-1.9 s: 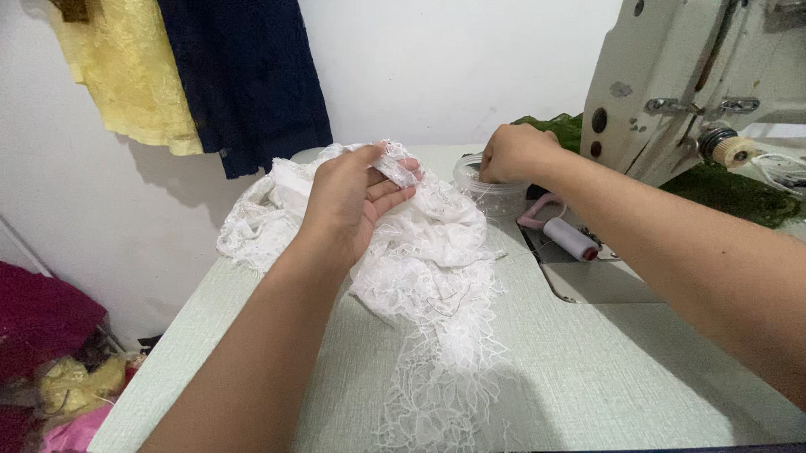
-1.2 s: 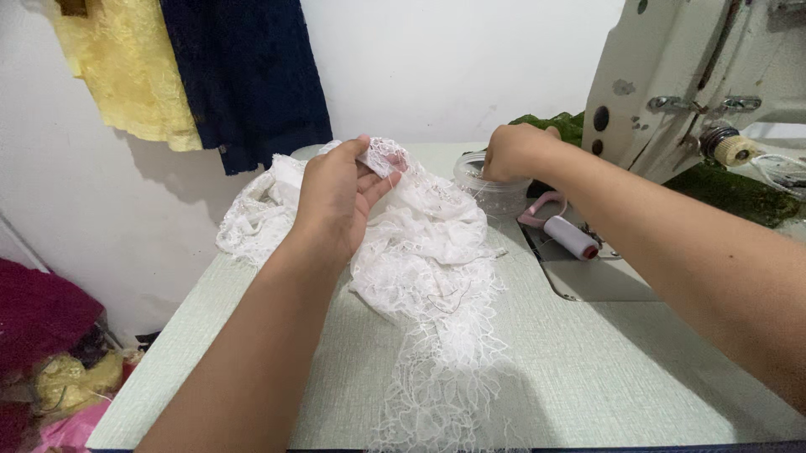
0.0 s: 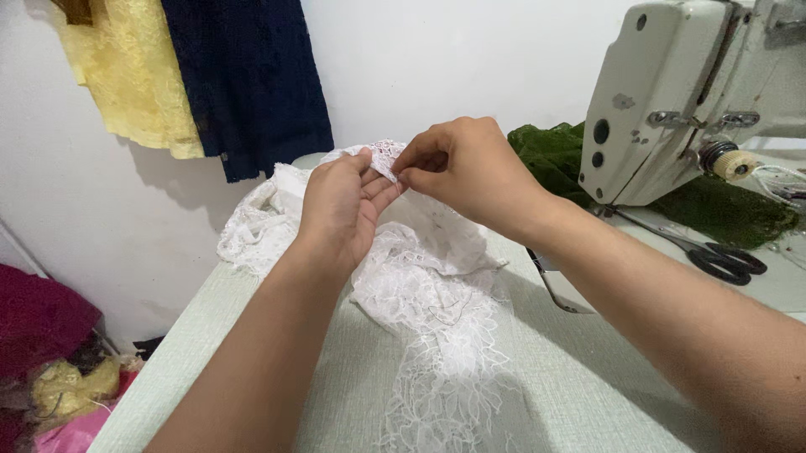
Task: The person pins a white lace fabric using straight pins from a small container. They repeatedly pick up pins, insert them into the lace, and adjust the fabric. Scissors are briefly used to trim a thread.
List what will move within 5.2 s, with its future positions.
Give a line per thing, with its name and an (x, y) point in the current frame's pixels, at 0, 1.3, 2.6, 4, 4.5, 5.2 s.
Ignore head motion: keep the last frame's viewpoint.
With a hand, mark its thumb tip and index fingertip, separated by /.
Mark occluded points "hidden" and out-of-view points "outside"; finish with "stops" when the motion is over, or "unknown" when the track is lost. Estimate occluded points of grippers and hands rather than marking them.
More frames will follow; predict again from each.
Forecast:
left hand: (361, 151)/(384, 154) (351, 138)/(375, 148) (358, 148)/(376, 155) (367, 142)/(389, 161) (356, 158)/(373, 174) (347, 158)/(379, 158)
right hand: (409, 173)/(400, 169) (398, 172)/(394, 173) (402, 169)/(397, 162) (393, 125)/(397, 131) unknown

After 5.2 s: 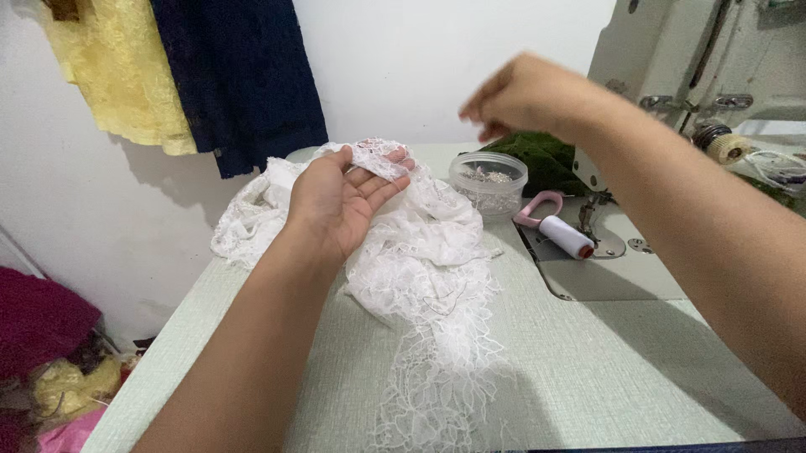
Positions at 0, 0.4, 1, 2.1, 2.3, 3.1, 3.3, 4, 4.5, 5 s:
left hand: (341, 154)/(374, 153) (377, 161)/(380, 158) (361, 155)/(374, 164) (343, 153)/(359, 158) (339, 152)/(357, 154) (340, 131)/(373, 133) (340, 130)/(372, 134) (346, 122)/(377, 127) stops
right hand: (473, 114)/(465, 113) (504, 180)/(510, 168) (484, 183)/(480, 172) (480, 186)/(481, 180) (477, 184)/(480, 176) (403, 155)/(397, 152) (402, 154)/(398, 151) (401, 157)/(401, 152) (394, 144)/(392, 145) (393, 145)/(387, 142)

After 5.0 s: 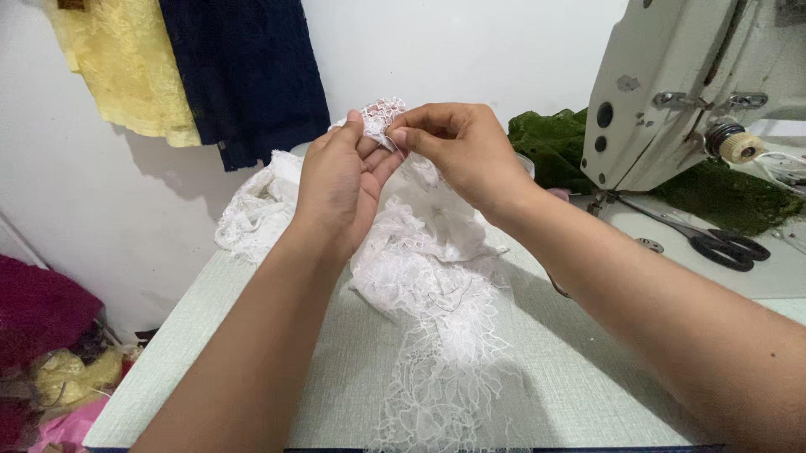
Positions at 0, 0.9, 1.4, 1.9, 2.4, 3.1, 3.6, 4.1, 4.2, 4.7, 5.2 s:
threaded sewing needle: (389, 138) hidden hidden hidden hidden hidden hidden hidden hidden hidden (442, 142)
left hand: (347, 115)/(383, 120) (350, 116)/(375, 122) (345, 118)/(379, 123) (352, 140)/(364, 144) (348, 127)/(377, 130) (363, 134)/(385, 140) (355, 141)/(377, 150) (360, 133)/(375, 143) (359, 135)/(374, 144) (356, 139)/(373, 146) (344, 133)/(367, 140)
right hand: (397, 136)/(391, 133) (382, 137)/(368, 121) (402, 44)/(398, 49) unknown

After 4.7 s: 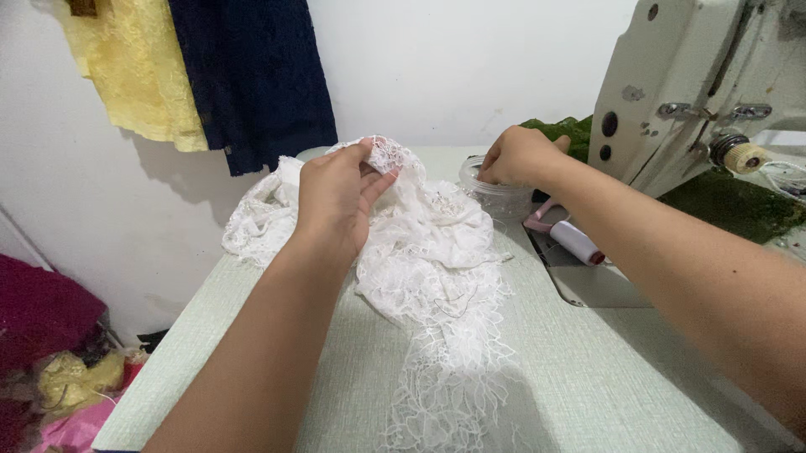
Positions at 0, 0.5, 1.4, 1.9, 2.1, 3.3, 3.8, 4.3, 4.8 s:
threaded sewing needle: hidden (448, 148) (400, 163) (398, 153) (398, 151) hidden hidden hidden hidden
left hand: (364, 145)/(380, 152) (352, 138)/(374, 146) (353, 124)/(387, 134) (351, 124)/(378, 133) (352, 127)/(378, 132) (368, 121)/(391, 146) (377, 129)/(399, 146) (372, 142)/(385, 147) (375, 144)/(384, 154)
right hand: (484, 186)/(486, 177) (455, 149)/(454, 148) (409, 162)/(402, 157) (409, 148)/(409, 151) (410, 149)/(410, 150) (401, 136)/(406, 136) unknown

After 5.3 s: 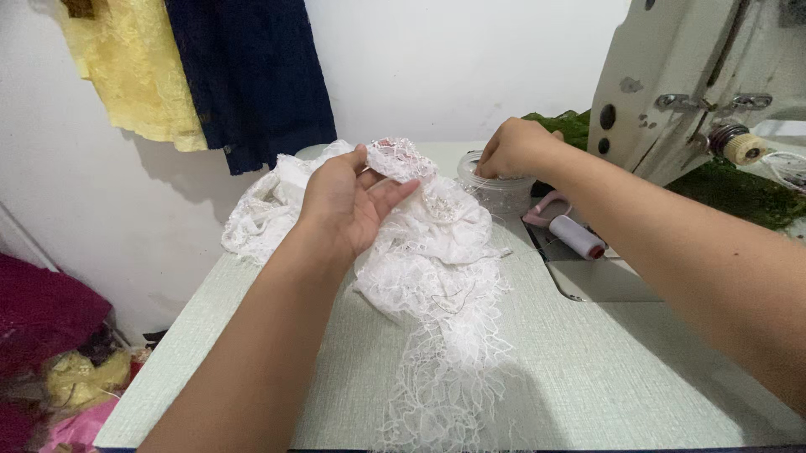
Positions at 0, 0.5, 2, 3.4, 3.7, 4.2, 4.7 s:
threaded sewing needle: hidden hidden (397, 160) (397, 144) (395, 143) hidden hidden
left hand: (359, 154)/(377, 157) (349, 143)/(372, 144) (353, 141)/(382, 145) (364, 131)/(388, 135) (367, 129)/(390, 137) (367, 130)/(389, 139) (369, 140)/(385, 138)
right hand: (483, 182)/(485, 170) (499, 182)/(504, 174) (411, 163)/(404, 160) (406, 142)/(400, 147) (405, 142)/(397, 140) (399, 143)/(389, 138) (390, 167)/(377, 152)

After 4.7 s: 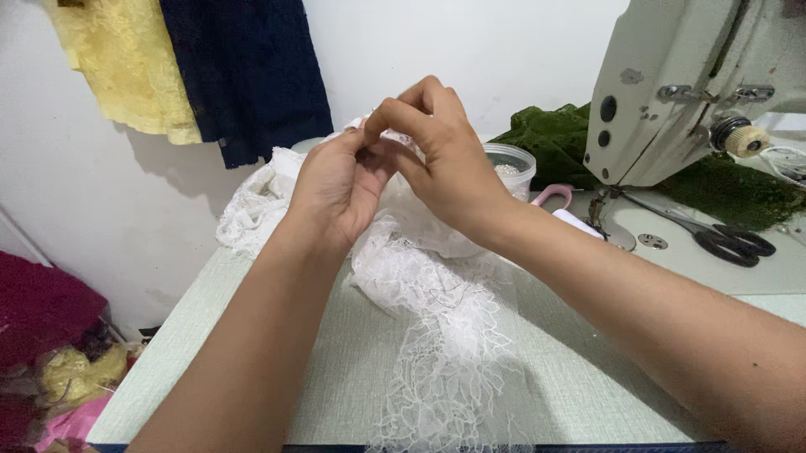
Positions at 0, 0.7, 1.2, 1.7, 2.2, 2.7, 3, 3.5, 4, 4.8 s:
white lace fabric: (403, 249) (396, 287) (400, 258) (400, 242) stops
left hand: (363, 128)/(379, 127) (333, 128)/(372, 128) (332, 116)/(360, 119) (392, 149)/(399, 149) (363, 131)/(370, 138) (352, 127)/(370, 127) (349, 130)/(370, 128) (348, 135)/(373, 134) (345, 125)/(374, 126) (347, 116)/(382, 120)
right hand: (384, 155)/(370, 140) (274, 163)/(256, 166) (307, 132)/(292, 137) (496, 161)/(504, 149) (477, 167)/(476, 158) (498, 170)/(503, 163) (483, 170)/(478, 162) (497, 169)/(494, 156) (416, 156)/(410, 153) (408, 159)/(407, 156)

